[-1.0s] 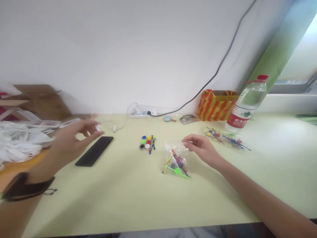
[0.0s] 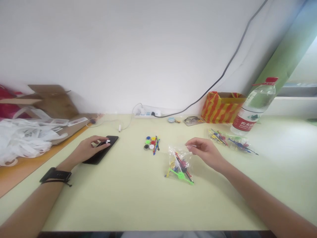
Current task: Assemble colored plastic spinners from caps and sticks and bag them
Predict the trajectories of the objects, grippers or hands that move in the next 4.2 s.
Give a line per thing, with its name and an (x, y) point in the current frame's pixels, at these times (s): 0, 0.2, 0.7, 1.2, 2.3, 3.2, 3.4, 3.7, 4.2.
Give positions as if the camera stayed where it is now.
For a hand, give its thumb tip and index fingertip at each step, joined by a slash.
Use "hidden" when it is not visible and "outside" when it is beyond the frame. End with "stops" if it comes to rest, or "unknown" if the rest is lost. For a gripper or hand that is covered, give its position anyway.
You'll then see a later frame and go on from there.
clear bag of spinners: (180, 165) (179, 165) (179, 166) (180, 171) (177, 164) (179, 158) (180, 159) (179, 163) (179, 175)
left hand: (111, 144)/(108, 140) (110, 141)/(107, 135) (174, 150)/(175, 145) (179, 152)/(179, 152) (173, 149)/(173, 145) (169, 145)/(172, 146) (171, 148)/(173, 144) (173, 149)/(174, 152) (180, 158)/(179, 162)
right hand: (188, 147)/(187, 148) (187, 147)/(186, 149) (186, 148)/(184, 149) (184, 151)/(182, 153) (186, 149)/(184, 147) (190, 145)/(185, 145) (188, 147)/(184, 145) (186, 148)/(182, 148) (180, 159)/(182, 164)

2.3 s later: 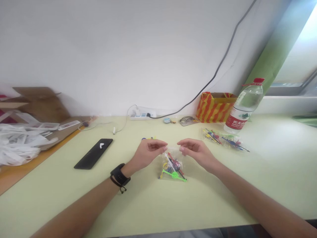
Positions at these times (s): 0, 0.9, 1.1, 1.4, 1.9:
clear bag of spinners: (172, 165) (174, 159) (175, 159) (174, 164) (174, 176)
left hand: (168, 150)/(168, 146) (164, 147)/(167, 147) (166, 149)/(168, 145) (168, 150)/(169, 153) (175, 159)/(174, 162)
right hand: (180, 149)/(178, 148) (185, 146)/(179, 146) (182, 147)/(179, 145) (180, 148)/(177, 149) (175, 160)/(177, 165)

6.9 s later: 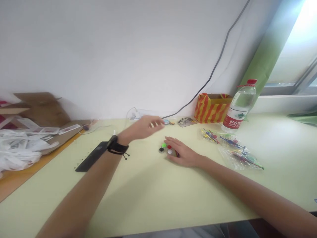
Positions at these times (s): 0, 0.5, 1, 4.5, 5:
red plastic cap: (169, 147) (170, 146) (172, 148) (172, 146) (169, 158)
red plastic stick: hidden hidden hidden (178, 147) (174, 157)
bunch of colored plastic sticks: (177, 153) (179, 150) (180, 153) (185, 143) (185, 143)
white plastic cap: (170, 151) (170, 151) (171, 152) (168, 144) (168, 144)
left hand: (165, 126)/(165, 125) (167, 159)/(167, 142) (165, 155)/(173, 146) unknown
right hand: (169, 157)/(164, 141) (182, 150)/(175, 146) (182, 152)/(177, 153) (181, 149)/(177, 149) (180, 156)/(174, 159)

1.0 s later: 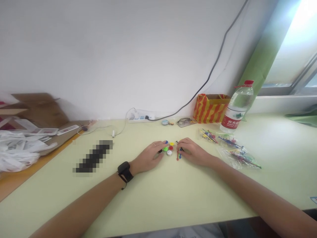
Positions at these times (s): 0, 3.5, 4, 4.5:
red plastic cap: (171, 148) (171, 146) (167, 158) (168, 158)
red plastic stick: hidden (177, 147) (173, 157) (173, 151)
bunch of colored plastic sticks: (178, 153) (184, 143) stops
black plastic cap: (160, 151) (167, 147) stops
white plastic cap: (169, 152) (167, 144) stops
green plastic cap: (165, 149) (161, 142) stops
right hand: (181, 152)/(176, 153) (180, 149)/(176, 149) (178, 156)/(173, 159) (180, 152)/(172, 153)

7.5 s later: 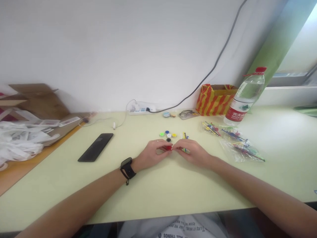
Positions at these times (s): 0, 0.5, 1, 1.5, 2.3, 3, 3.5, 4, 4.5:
red plastic cap: (168, 147) (168, 149) (169, 150) (170, 146) (172, 147) (170, 143) (168, 140) (172, 147) (170, 143)
red plastic stick: (174, 148) (172, 149) (172, 150) (172, 147) (173, 147) (170, 144) (168, 141) (173, 147) (170, 143)
left hand: (172, 152)/(176, 148) (170, 153)/(173, 150) (171, 154)/(171, 153) (171, 151)/(169, 145) (171, 151)/(170, 146) (169, 146)/(169, 141) (167, 142)/(167, 138) (170, 149)/(171, 144) (168, 145)/(169, 141)
right hand: (178, 150)/(173, 152) (178, 150)/(173, 146) (177, 151)/(174, 149) (180, 145)/(174, 137) (175, 148)/(179, 147) (178, 144)/(182, 151) (179, 141)/(179, 142) (176, 150)/(173, 150) (177, 147)/(176, 130)

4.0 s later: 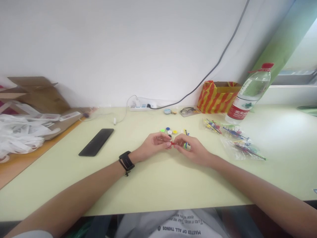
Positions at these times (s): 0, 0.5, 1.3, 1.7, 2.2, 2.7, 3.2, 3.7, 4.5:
red plastic cap: (172, 143) (170, 140) (161, 129) (154, 124) (153, 124) (151, 124) (151, 125) (151, 127) (149, 128)
red plastic stick: (174, 143) (171, 140) (161, 130) (154, 124) (153, 124) (152, 124) (152, 125) (152, 127) (149, 127)
white plastic stick: hidden hidden (183, 141) (183, 141) (181, 133) (184, 136) (177, 135) (175, 136) (174, 137)
left hand: (171, 145)/(171, 141) (169, 141)/(169, 137) (160, 129)/(160, 127) (152, 124)/(153, 125) (151, 125)/(151, 126) (151, 125)/(151, 125) (151, 126)/(150, 127) (151, 127)/(149, 127) (151, 129)/(152, 125)
right hand: (177, 147)/(174, 146) (178, 144)/(178, 126) (185, 138)/(181, 137) (186, 139)/(184, 141) (186, 134)/(185, 136) (189, 136)/(182, 136) (185, 139)/(177, 139) (183, 141)/(176, 141) (182, 142)/(175, 142)

